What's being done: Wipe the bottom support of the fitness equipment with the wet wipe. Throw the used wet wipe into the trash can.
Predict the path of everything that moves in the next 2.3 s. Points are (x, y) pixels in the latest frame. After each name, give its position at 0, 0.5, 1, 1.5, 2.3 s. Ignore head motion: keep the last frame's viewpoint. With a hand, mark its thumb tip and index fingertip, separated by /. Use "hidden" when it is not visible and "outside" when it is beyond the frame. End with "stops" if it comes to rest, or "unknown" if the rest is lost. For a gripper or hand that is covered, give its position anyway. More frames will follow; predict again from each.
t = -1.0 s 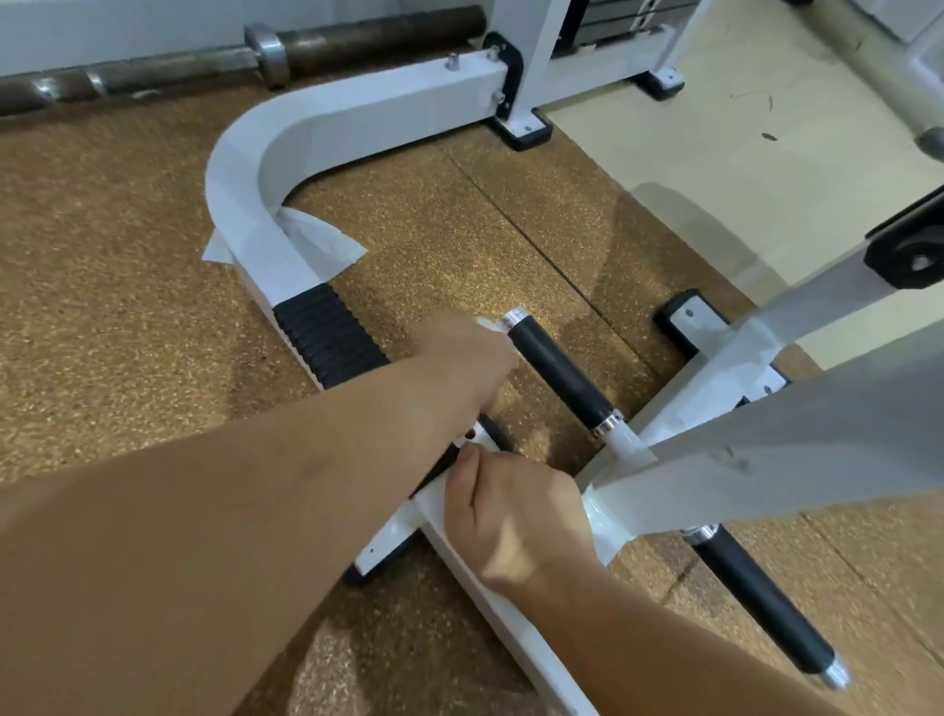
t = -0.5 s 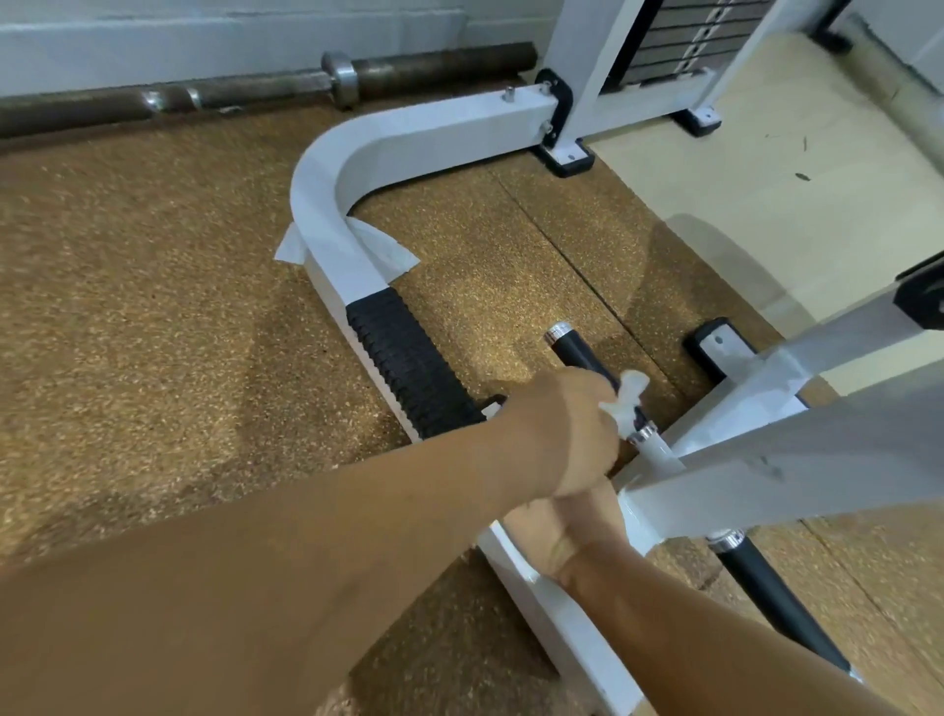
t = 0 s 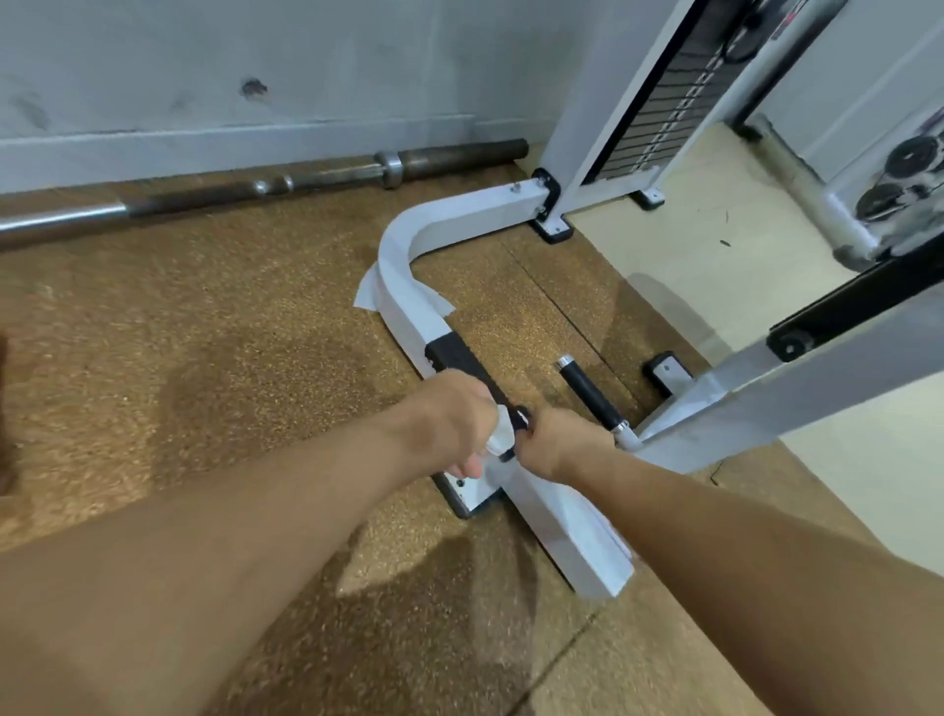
crumpled white wet wipe: (500, 433) (548, 265) hidden hidden hidden
left hand: (483, 424)/(488, 436) (496, 278)/(588, 220) unknown
right hand: (518, 434)/(535, 444) (553, 384)/(519, 414) unknown

